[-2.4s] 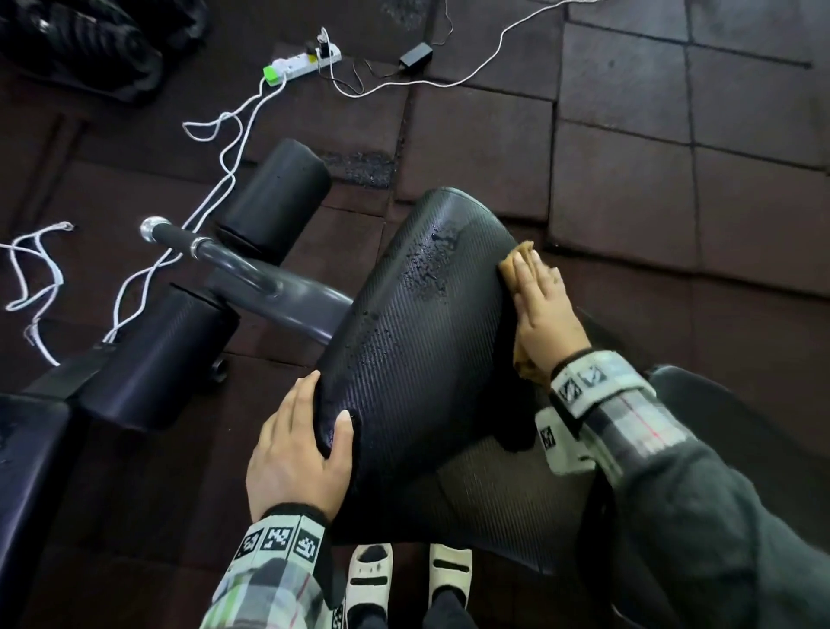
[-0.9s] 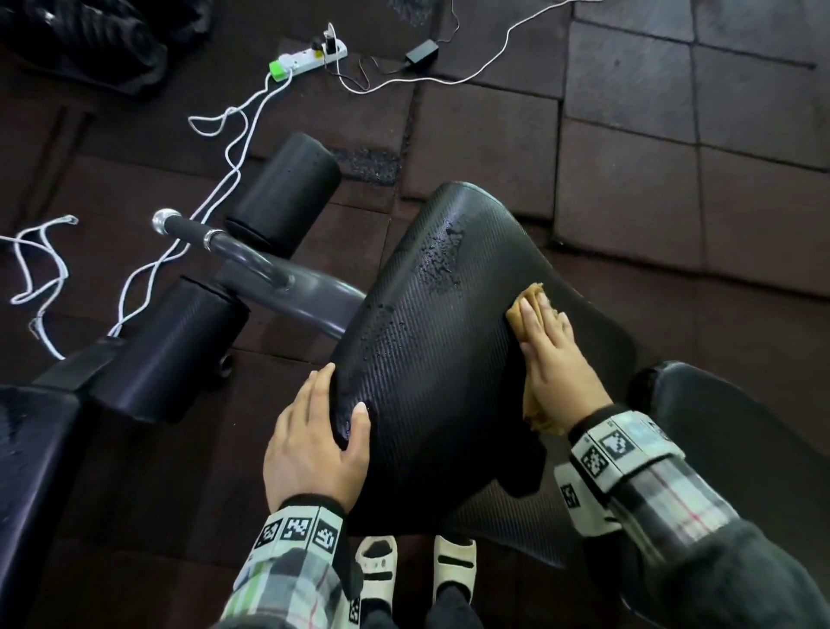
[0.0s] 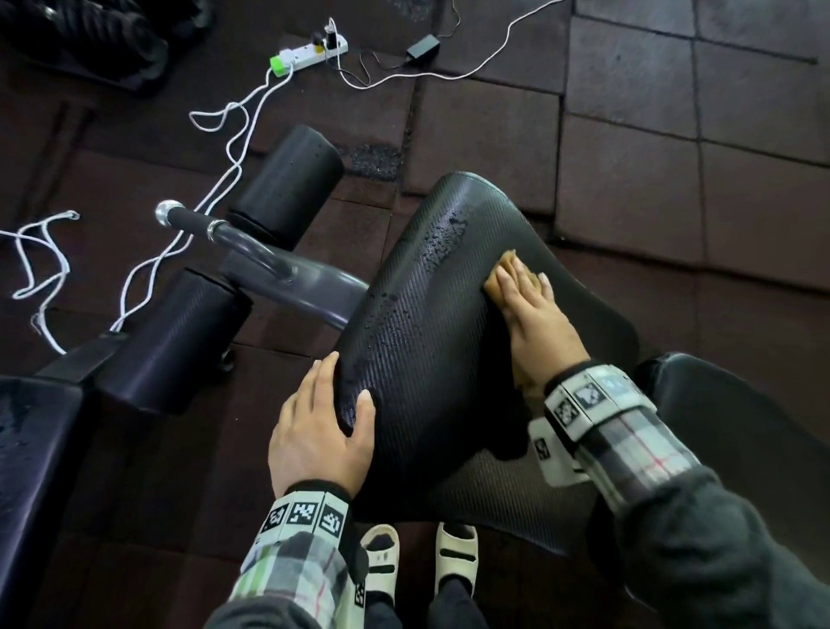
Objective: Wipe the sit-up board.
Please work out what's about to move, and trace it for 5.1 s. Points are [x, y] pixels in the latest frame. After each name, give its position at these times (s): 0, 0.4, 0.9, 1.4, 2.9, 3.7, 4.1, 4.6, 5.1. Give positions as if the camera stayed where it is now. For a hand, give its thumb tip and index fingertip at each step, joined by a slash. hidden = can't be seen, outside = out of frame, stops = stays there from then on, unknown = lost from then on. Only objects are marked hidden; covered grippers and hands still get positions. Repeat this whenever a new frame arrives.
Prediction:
tan cleaning cloth: [501, 279] [471, 342] [445, 307] [476, 323] [401, 382] [372, 486] [425, 436] [426, 472] [403, 449]
left hand: [366, 396]/[337, 354] [367, 396]/[339, 355] [366, 396]/[337, 354] [358, 402]/[336, 355] [335, 426]/[327, 373] [310, 442]/[315, 394] [311, 442]/[316, 393] [310, 443]/[316, 392] [321, 429]/[321, 395]
right hand: [513, 313]/[501, 266] [507, 392]/[468, 342] [465, 355]/[438, 310] [491, 363]/[474, 317] [430, 432]/[393, 385] [379, 530]/[331, 492] [454, 482]/[413, 432] [467, 522]/[416, 478] [429, 493]/[389, 453]

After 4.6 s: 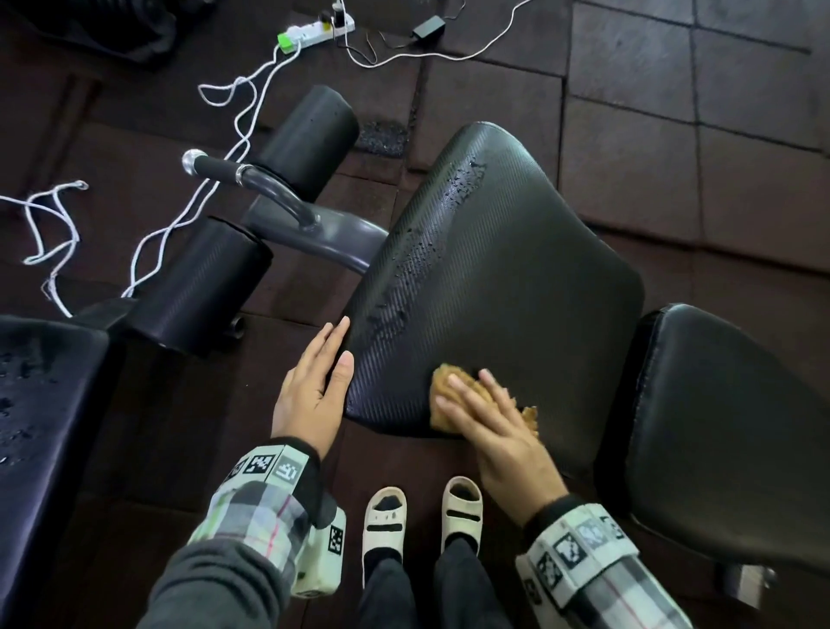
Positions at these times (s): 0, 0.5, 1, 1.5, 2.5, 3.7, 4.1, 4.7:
tan cleaning cloth: [450, 393] [428, 371] [476, 231] [472, 199] [448, 146] [489, 198] [427, 171] [425, 172]
left hand: [344, 359]/[346, 319] [353, 349]/[351, 320] [363, 334]/[355, 299] [362, 332]/[352, 303] stops
right hand: [487, 439]/[442, 394] [452, 413]/[416, 371] [491, 261]/[476, 222] [478, 226]/[464, 194] [452, 165]/[429, 164] [498, 223]/[483, 188] [413, 199]/[401, 194] [437, 200]/[416, 190]

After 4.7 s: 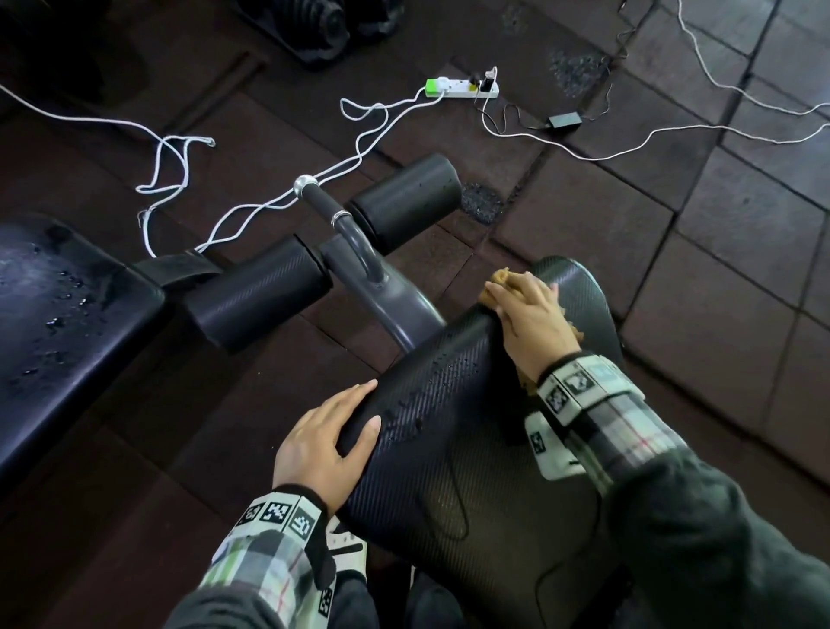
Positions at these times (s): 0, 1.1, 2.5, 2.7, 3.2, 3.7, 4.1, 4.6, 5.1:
tan cleaning cloth: [501, 288] [462, 360] [436, 368] [417, 346] [446, 421] [439, 454] [380, 476] [376, 449] [407, 458]
left hand: [375, 421]/[376, 381] [375, 423]/[375, 384] [343, 436]/[340, 404] [343, 434]/[339, 404] [459, 373]/[416, 353] [432, 413]/[422, 386] [363, 433]/[349, 422] [358, 386]/[354, 385] [400, 393]/[382, 382]
right hand: [501, 318]/[486, 299] [493, 399]/[459, 363] [447, 401]/[432, 367] [411, 382]/[406, 368] [494, 320]/[499, 301] stops

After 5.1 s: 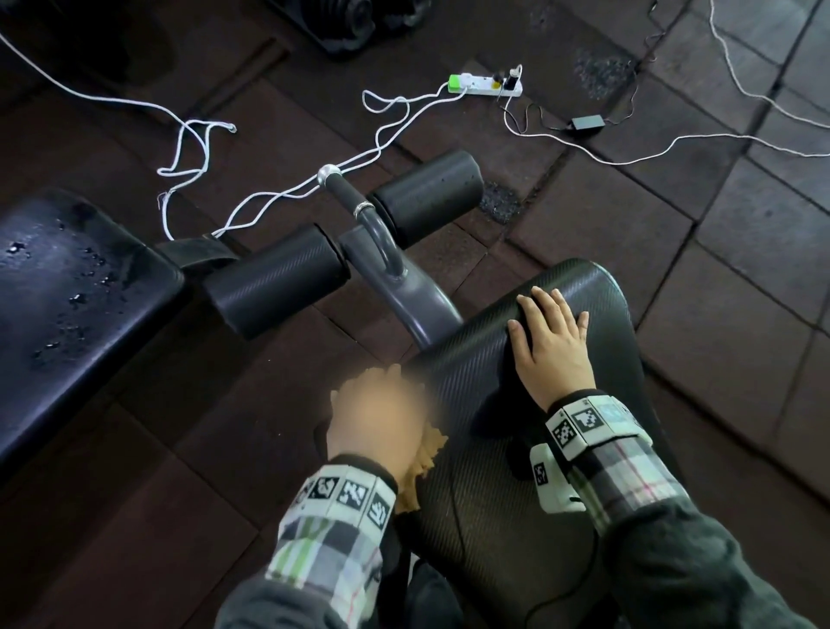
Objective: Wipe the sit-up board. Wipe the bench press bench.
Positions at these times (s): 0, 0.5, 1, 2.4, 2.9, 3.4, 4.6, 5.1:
tan cleaning cloth: [420, 451] [346, 498] hidden hidden hidden hidden [115, 277] [114, 259]
left hand: [418, 387]/[398, 375] [326, 424]/[326, 426] unknown
right hand: [514, 323]/[521, 296] [524, 339]/[535, 305] unknown

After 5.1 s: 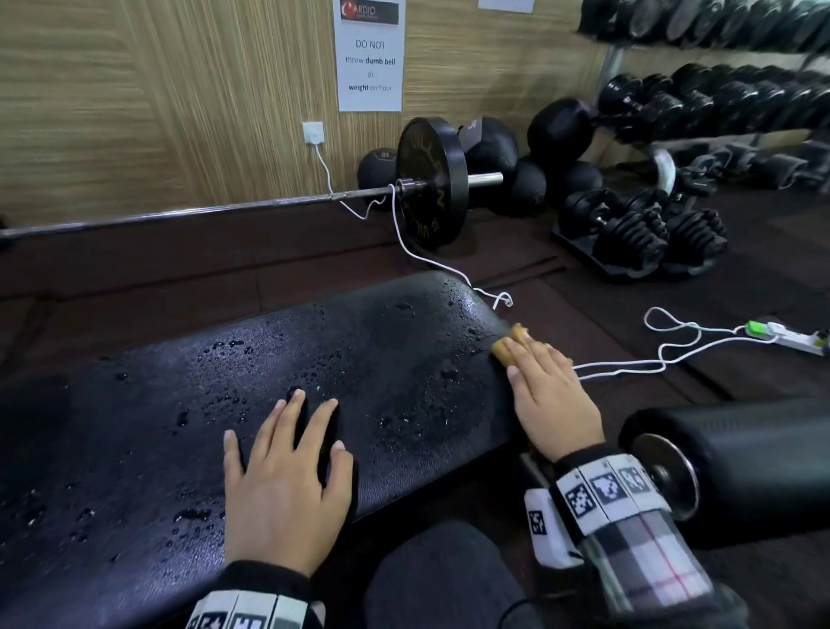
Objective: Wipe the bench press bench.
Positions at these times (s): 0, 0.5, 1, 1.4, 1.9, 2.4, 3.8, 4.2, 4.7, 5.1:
tan cleaning cloth: [510, 346] [492, 350] [482, 360] [512, 355] [515, 372] [515, 376] [504, 361] [469, 308] [464, 316] [425, 297]
left hand: [339, 453]/[337, 415] [337, 452]/[336, 413] [338, 451]/[335, 413] [338, 450]/[336, 414] [338, 450]/[336, 413] [337, 452]/[336, 415] [262, 484]/[252, 450] [221, 494]/[201, 461] stops
right hand: [515, 370]/[507, 341] [489, 373]/[484, 350] [475, 390]/[470, 369] [509, 375]/[508, 342] [499, 339]/[500, 327] [498, 363]/[486, 321] [481, 341]/[464, 303] [457, 292]/[452, 278] [451, 309]/[426, 280] [418, 292]/[397, 273]

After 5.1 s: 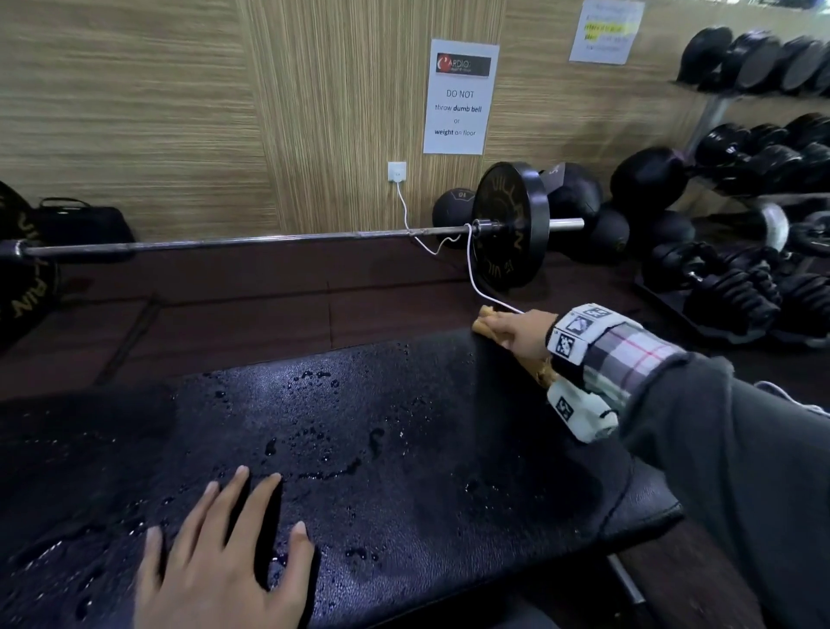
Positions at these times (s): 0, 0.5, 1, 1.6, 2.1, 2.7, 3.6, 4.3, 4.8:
tan cleaning cloth: [514, 348] [546, 349] [557, 362] [512, 378] [464, 376] [455, 365] [509, 425] [524, 431] [479, 407]
right hand: [508, 342]/[485, 319] [533, 334]/[521, 318] [546, 354]/[518, 325] [523, 381]/[473, 358] [468, 380]/[421, 359] [461, 367]/[417, 347] [520, 428]/[459, 404] [539, 436]/[475, 411] [502, 421]/[446, 393]

